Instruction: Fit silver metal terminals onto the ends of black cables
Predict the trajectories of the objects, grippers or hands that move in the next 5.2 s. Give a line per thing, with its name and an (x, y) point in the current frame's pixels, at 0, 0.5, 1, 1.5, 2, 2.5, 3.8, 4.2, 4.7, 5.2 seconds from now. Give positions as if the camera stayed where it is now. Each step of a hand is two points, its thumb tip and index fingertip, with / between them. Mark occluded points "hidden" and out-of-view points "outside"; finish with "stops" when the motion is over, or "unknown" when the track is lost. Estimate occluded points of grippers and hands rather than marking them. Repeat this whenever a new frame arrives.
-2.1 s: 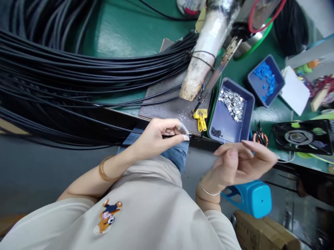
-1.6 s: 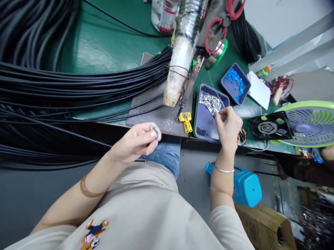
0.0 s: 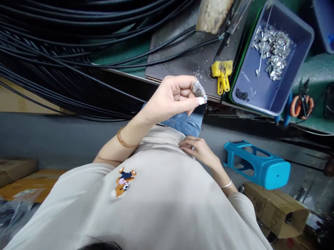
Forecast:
long black cable: (123, 93) (106, 91) (122, 89) (124, 84) (124, 84) (120, 78) (125, 82) (124, 82) (126, 81) (126, 76)
silver metal terminal: hidden hidden (212, 88) (211, 84) (211, 84) (216, 102) (210, 80) (211, 76) (209, 71) (211, 67)
thin solder wire: (261, 56) (261, 56) (261, 56) (261, 56) (261, 56) (261, 56) outside (234, 58) (224, 59) (222, 62)
left hand: (209, 103)/(198, 99) (199, 86)/(191, 87) (209, 95)/(203, 93) (208, 88)/(203, 88) (206, 89)/(200, 89) (213, 103)/(211, 106) (211, 81)/(202, 85) (211, 82)/(204, 82) (207, 76)/(201, 79) (210, 69)/(201, 81)
right hand: (181, 147)/(178, 146) (180, 146)/(181, 147) (221, 86)/(223, 85) (217, 83)/(220, 81) (214, 85)/(220, 80) (262, 82)/(280, 67) (286, 65)/(287, 74) (223, 84)/(227, 79) (221, 84)/(223, 86) (215, 86)/(214, 90)

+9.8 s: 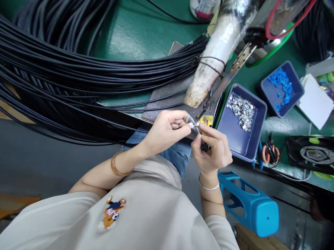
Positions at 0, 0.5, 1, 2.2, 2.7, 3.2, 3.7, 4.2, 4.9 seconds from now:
silver metal terminal: (197, 124) (196, 124) (196, 126) (198, 124) (198, 124) (197, 124) (201, 130) (199, 138) (199, 136)
thin solder wire: (198, 131) (198, 130) (198, 132) (199, 128) (199, 128) (197, 131) (207, 132) (206, 134) (215, 138)
left hand: (191, 127)/(187, 132) (190, 128)/(189, 133) (191, 128)/(187, 135) (191, 127)/(188, 134) (190, 127)/(189, 133) (188, 129)/(187, 135) (188, 134)/(184, 137) (190, 136)/(189, 141) (187, 136)/(182, 143)
right hand: (196, 134)/(197, 139) (197, 134)/(198, 138) (197, 134)/(199, 138) (199, 131)/(200, 135) (199, 131)/(200, 136) (196, 134)/(198, 140) (205, 135)/(208, 138) (205, 133)/(208, 136) (213, 140)/(214, 139)

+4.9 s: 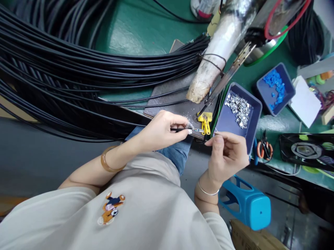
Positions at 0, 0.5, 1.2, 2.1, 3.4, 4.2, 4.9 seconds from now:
thin solder wire: (216, 133) (199, 134) (202, 136) (199, 135) (207, 133) (199, 126) (209, 131)
left hand: (189, 131)/(183, 138) (189, 132)/(184, 139) (188, 131)/(190, 136) (186, 132)/(186, 135) (191, 138)/(189, 141) (191, 131)/(187, 137) (189, 130)/(188, 134)
right hand: (214, 135)/(214, 133) (198, 135)/(195, 131) (199, 137)/(199, 132) (198, 137)/(197, 130) (204, 133)/(204, 135) (200, 130)/(197, 128) (206, 136)/(209, 132)

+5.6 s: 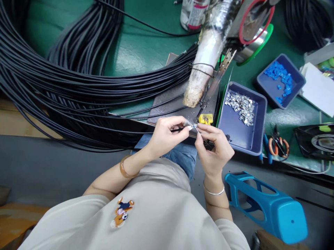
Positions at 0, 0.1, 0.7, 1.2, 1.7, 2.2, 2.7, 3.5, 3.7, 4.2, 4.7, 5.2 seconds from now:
long black cable: (133, 133) (134, 132) (135, 129) (135, 129) (135, 129) (135, 129) (134, 131) (133, 128) (133, 130) (129, 133) (157, 142) (159, 141)
silver metal terminal: (195, 126) (196, 123) (198, 121) (197, 121) (198, 120) (198, 119) (197, 124) (198, 118) (196, 122) (196, 135) (188, 143) (189, 145)
short black cable with blue connector: hidden hidden hidden hidden hidden hidden hidden hidden hidden outside outside (203, 5)
left hand: (189, 128)/(187, 133) (190, 126)/(188, 131) (191, 123)/(189, 128) (191, 123)/(189, 129) (193, 122)/(190, 128) (193, 123)/(190, 127) (192, 127)/(191, 131) (194, 123)/(195, 126) (192, 126)/(192, 128) (188, 137)/(190, 141) (161, 115)/(164, 120) (210, 2)/(200, 19)
right hand: (198, 136)/(198, 137) (198, 135)/(198, 135) (199, 130)/(201, 131) (199, 132)/(200, 132) (199, 131)/(201, 132) (199, 130)/(200, 131) (199, 132)/(199, 133) (199, 129)/(200, 130) (198, 131)/(199, 133) (200, 139)/(200, 138) (189, 142)/(189, 144) (192, 145)/(191, 147)

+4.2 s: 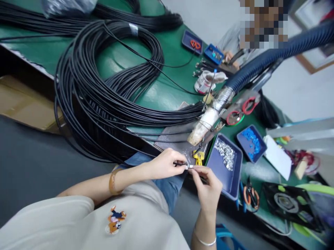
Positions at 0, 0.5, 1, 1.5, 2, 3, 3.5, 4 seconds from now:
long black cable: (137, 150) (155, 164) (158, 164) (148, 161) (154, 164) stops
silver metal terminal: (190, 167) (182, 172) (183, 175) stops
short black cable with blue connector: (210, 87) (210, 87) (210, 88) (193, 49) (136, 107) (146, 115) stops
left hand: (184, 167)/(184, 171) (172, 145)/(172, 149) (214, 89)/(207, 93) (200, 53)/(198, 58) (141, 100)/(144, 101) (151, 110)/(154, 114) (151, 111)/(154, 114) (152, 112)/(150, 118)
right hand: (192, 171)/(193, 171) (184, 172)/(182, 174) (185, 175)/(183, 177) (184, 174)/(182, 176) (184, 176)/(184, 176) stops

